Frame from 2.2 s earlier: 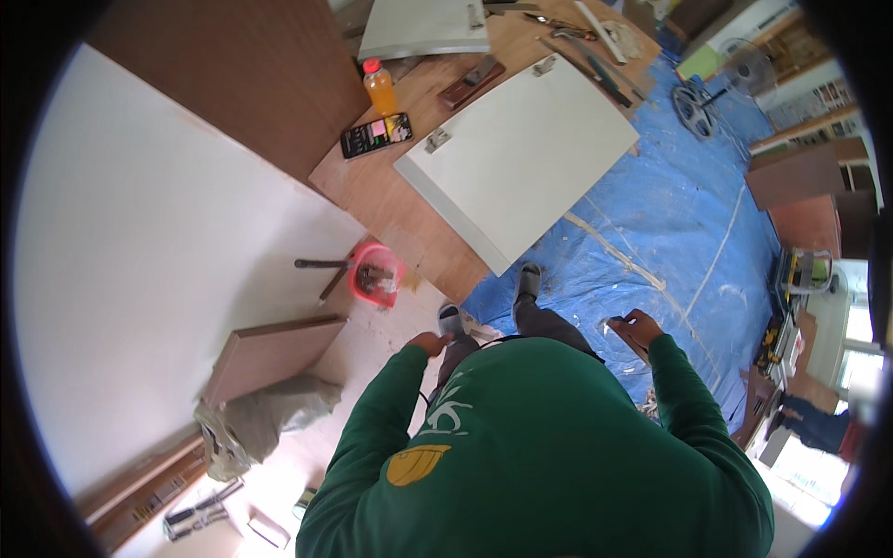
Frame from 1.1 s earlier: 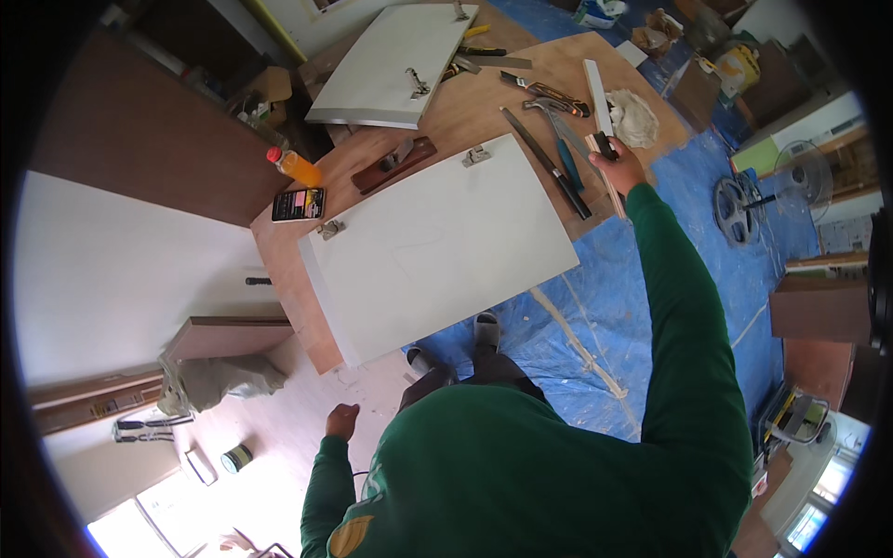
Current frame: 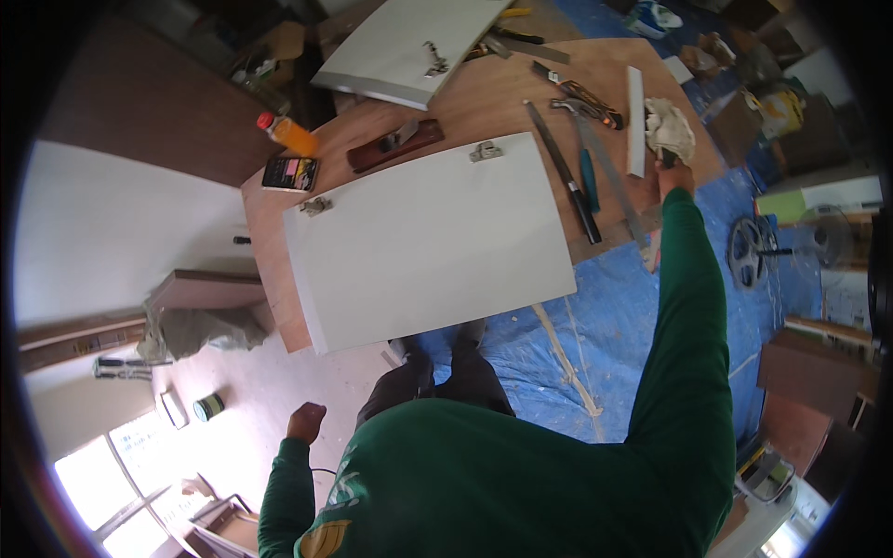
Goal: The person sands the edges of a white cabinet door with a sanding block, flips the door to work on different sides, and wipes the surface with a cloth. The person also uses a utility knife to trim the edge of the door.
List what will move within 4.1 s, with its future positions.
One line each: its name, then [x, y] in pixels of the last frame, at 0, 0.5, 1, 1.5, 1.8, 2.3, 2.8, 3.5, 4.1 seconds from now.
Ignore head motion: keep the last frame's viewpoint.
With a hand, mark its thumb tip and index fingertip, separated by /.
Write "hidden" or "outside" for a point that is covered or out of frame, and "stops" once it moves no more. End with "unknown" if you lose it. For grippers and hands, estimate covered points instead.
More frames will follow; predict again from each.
dark sanding block: [667, 162] [665, 182] stops
left hand: [320, 413]/[322, 412] [371, 372]/[365, 379] [385, 359]/[369, 331] [341, 348]/[349, 338] [334, 339]/[351, 334] [413, 328]/[428, 331] [397, 325]/[417, 335] [424, 323]/[442, 336] [532, 335]/[520, 337]
right hand: [655, 161]/[673, 160] [594, 247]/[602, 242] [527, 274]/[536, 243] [528, 290]/[535, 258] [595, 300]/[602, 293] [573, 280]/[583, 259] [555, 314]/[563, 283] [556, 318]/[576, 280] [563, 303]/[575, 297]

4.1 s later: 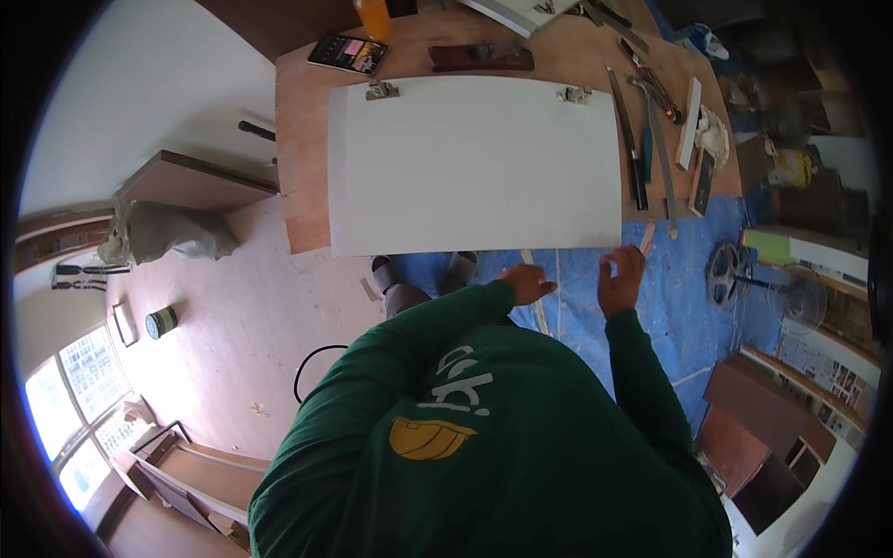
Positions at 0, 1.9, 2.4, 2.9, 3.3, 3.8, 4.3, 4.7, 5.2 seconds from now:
white cabinet door with hinges: [477, 165] [473, 85] [592, 88] [512, 209] [494, 208] [478, 178] [489, 168] [491, 166] [499, 164]
left hand: [554, 284]/[537, 284] [386, 194]/[401, 171] outside [563, 102]/[549, 117] [370, 156]/[370, 170] [343, 122]/[353, 119] [365, 114]/[366, 107] [374, 116]/[367, 109] [396, 130]/[395, 128]
right hand: [603, 258]/[613, 256] [684, 184]/[680, 172] [676, 174]/[664, 139] [562, 299]/[564, 279] [539, 289]/[545, 275] [525, 242]/[525, 235] [538, 240]/[533, 228] [541, 239]/[539, 233] [622, 278]/[636, 271]

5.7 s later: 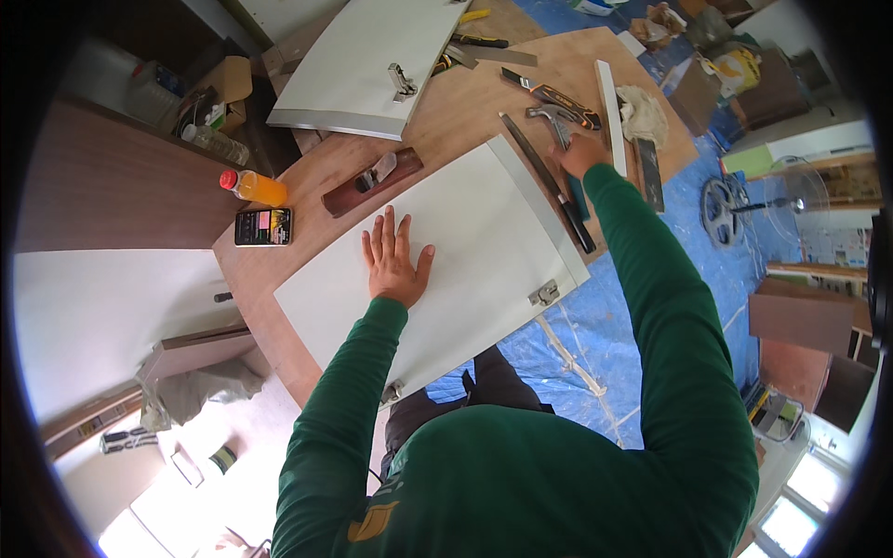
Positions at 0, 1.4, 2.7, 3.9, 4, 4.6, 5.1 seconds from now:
black and orange utility knife: [547, 93] [553, 86] [567, 107] [534, 92] stops
right hand: [556, 148]/[569, 146] [558, 96]/[561, 89] [578, 129]/[548, 97] [403, 114]/[399, 115] [405, 111]/[400, 112] [408, 100]/[408, 105] [427, 95]/[419, 87]

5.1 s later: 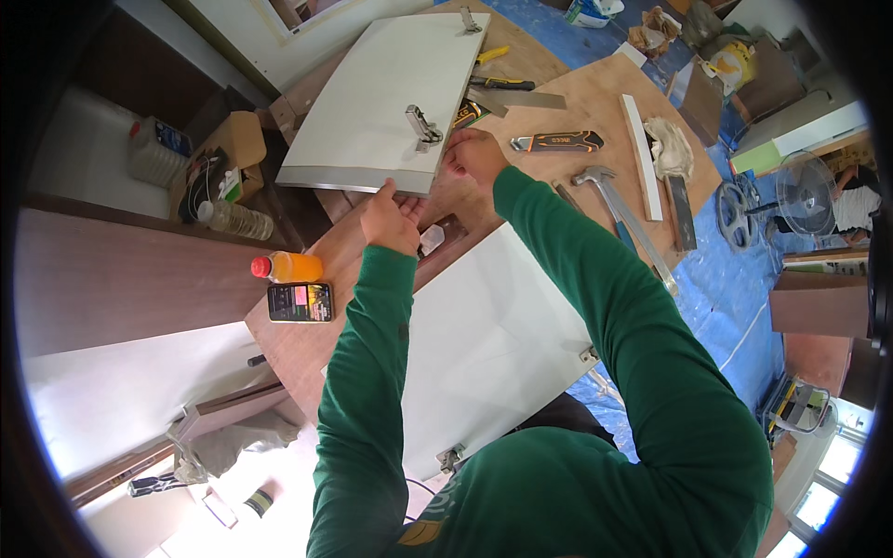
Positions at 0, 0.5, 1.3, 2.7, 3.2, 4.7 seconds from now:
chisel with black and yellow handle: [467, 113] [443, 127] [556, 153] [737, 324] [722, 312] [743, 400]
left hand: [383, 180]/[390, 179] [362, 152]/[375, 152] [368, 188]/[377, 185] [604, 353]/[600, 335] [630, 345]/[631, 317] [619, 441]/[615, 414]
right hand: [450, 151]/[440, 142] [456, 131]/[435, 117] [590, 182]/[584, 170] [671, 331]/[669, 336] [651, 341]/[661, 300] [692, 401]/[669, 395]

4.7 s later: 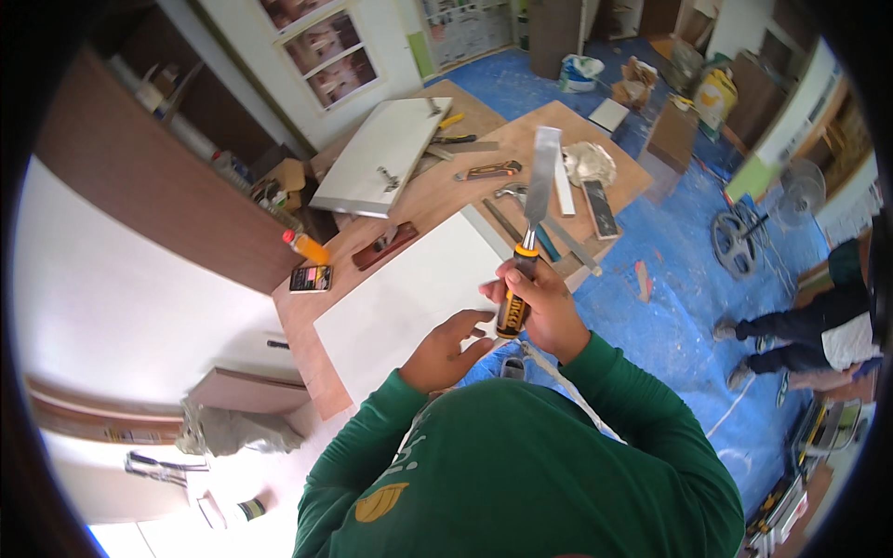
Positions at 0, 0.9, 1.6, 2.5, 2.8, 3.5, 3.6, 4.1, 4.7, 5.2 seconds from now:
black and orange utility knife: [488, 172] [488, 172] [488, 172] [488, 172] [488, 172] [488, 172] [488, 172] [488, 172] [488, 172] [461, 192]
chisel with black and yellow handle: [529, 240] [340, 443] [317, 455] [329, 450] [337, 450] [410, 381] [427, 358] [483, 195] [480, 176] [472, 191]
left hand: [487, 338]/[485, 317] [358, 436]/[361, 422] [273, 429]/[284, 426] [279, 427]/[284, 417] [287, 425]/[290, 419] [293, 442]/[318, 447] [300, 449]/[323, 459] [379, 523]/[376, 519] [422, 530]/[431, 540] [421, 518]/[427, 527]
right hand: [512, 270]/[501, 276] [371, 466]/[375, 461] [371, 466]/[375, 454] [380, 460]/[383, 452] [381, 463]/[384, 453] [423, 409]/[431, 399] [439, 389]/[448, 376] [501, 207]/[503, 194] [494, 182]/[485, 170] [487, 190]/[482, 185]

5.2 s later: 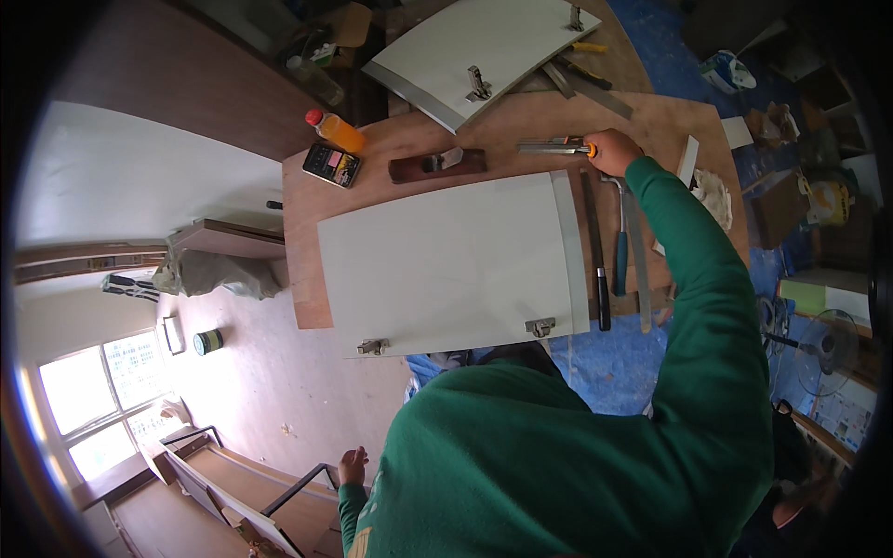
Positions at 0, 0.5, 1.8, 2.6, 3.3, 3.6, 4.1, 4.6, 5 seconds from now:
black and orange utility knife: [561, 142] [586, 113] [581, 117] [581, 117] [581, 117] [581, 117] [581, 117] [581, 117] hidden
crumpled off-white cloth: [713, 199] [713, 199] [713, 199] [713, 199] [713, 199] [710, 196] [731, 244] [555, 404] [482, 370]
left hand: [361, 446]/[362, 453] [361, 444]/[362, 451] [364, 390]/[361, 389] [341, 365]/[357, 364] [378, 394]/[378, 393] [370, 390]/[368, 388] [358, 376]/[363, 383] [351, 283]/[354, 279] [414, 261]/[419, 231]
right hand: [591, 156]/[588, 146] [594, 143]/[585, 130] [598, 247]/[609, 240] [634, 224]/[639, 222] [711, 207]/[715, 210] [710, 201]/[715, 202] [770, 274]/[756, 243] [602, 438]/[601, 397] [513, 380]/[514, 372]

